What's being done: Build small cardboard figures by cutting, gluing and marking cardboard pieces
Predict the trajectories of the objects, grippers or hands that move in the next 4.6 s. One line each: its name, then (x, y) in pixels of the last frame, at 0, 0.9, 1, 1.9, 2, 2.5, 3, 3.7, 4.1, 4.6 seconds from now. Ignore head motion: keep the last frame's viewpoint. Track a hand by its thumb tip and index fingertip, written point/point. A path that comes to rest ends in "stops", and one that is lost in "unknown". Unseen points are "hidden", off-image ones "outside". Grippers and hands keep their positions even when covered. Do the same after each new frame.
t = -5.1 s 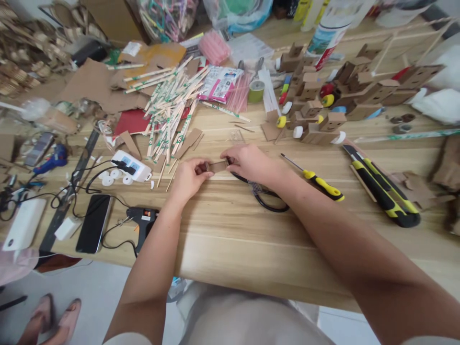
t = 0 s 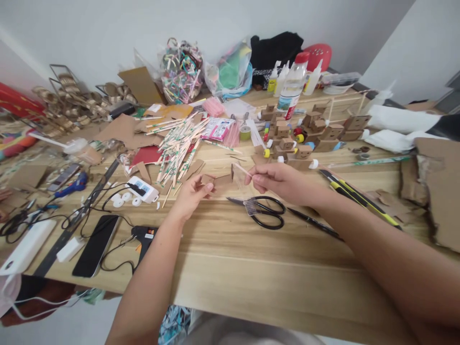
pale pink plastic straw: (246, 172) (245, 180) (245, 181) (244, 187) (234, 198) (217, 206) (232, 214) (234, 219) (238, 222) (239, 227)
black scissors: (257, 207) (257, 207) (257, 207) (257, 207) (257, 207) (257, 207) (274, 230) (261, 209) (257, 219) (255, 217)
left hand: (219, 184)/(214, 179) (221, 187)/(216, 180) (219, 187)/(214, 180) (229, 187)/(229, 184) (237, 188)/(233, 193) (214, 169)/(215, 182) (243, 191)/(237, 192) (246, 192)/(236, 199) (249, 193)/(238, 204) (251, 195)/(240, 207)
right hand: (248, 179)/(248, 189) (248, 181)/(245, 195) (248, 181)/(247, 194) (243, 188)/(239, 195) (234, 197)/(231, 201) (285, 192)/(294, 199) (294, 231)/(295, 237) (245, 211)/(254, 224) (236, 218)/(240, 225) (239, 220)/(236, 224)

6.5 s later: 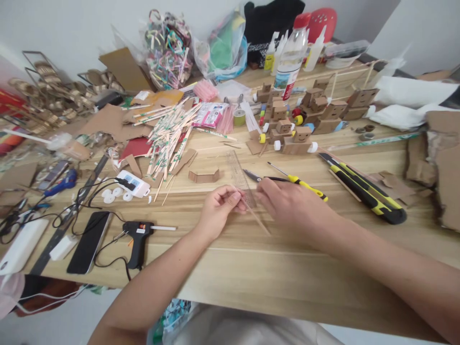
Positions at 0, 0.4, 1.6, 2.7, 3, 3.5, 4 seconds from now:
folded cardboard strip: (204, 177) (209, 177) (228, 194) (238, 200) (237, 202) (240, 201) (234, 190)
pale pink plastic straw: (254, 214) (259, 200) (252, 194) hidden hidden hidden (291, 200)
left hand: (247, 193)/(245, 199) (216, 181)/(216, 168) (248, 201)/(243, 191) (249, 207)/(248, 197) (250, 209)/(250, 200) (248, 208)/(251, 197) (242, 197)/(241, 194)
right hand: (260, 196)/(256, 200) (248, 195)/(245, 193) (274, 195)/(255, 198) (264, 202)/(251, 208) (268, 202)/(252, 208) (265, 203)/(254, 209) (269, 195)/(260, 205)

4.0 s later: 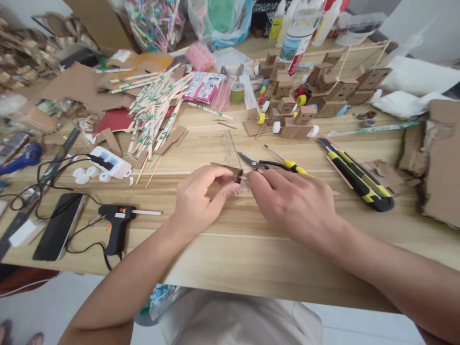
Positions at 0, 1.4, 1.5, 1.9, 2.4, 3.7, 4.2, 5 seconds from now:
folded cardboard strip: (228, 172) (239, 153) (239, 153) (241, 153) (233, 155) (244, 192) (245, 196) (251, 154)
pale pink plastic straw: (287, 185) hidden hidden hidden (239, 190) (304, 244) (307, 255) (231, 204)
left hand: (236, 180)/(235, 177) (232, 190)/(244, 191) (232, 190)/(246, 191) (232, 193)/(246, 192) (229, 178)/(237, 177) (240, 192)/(235, 198) (240, 193)/(238, 203) (234, 171)/(231, 202)
right hand: (265, 179)/(254, 189) (238, 179)/(253, 208) (238, 180)/(255, 209) (238, 182)/(260, 208) (235, 181)/(245, 206) (243, 196)/(243, 193) (244, 200)/(243, 200) (254, 184)/(242, 193)

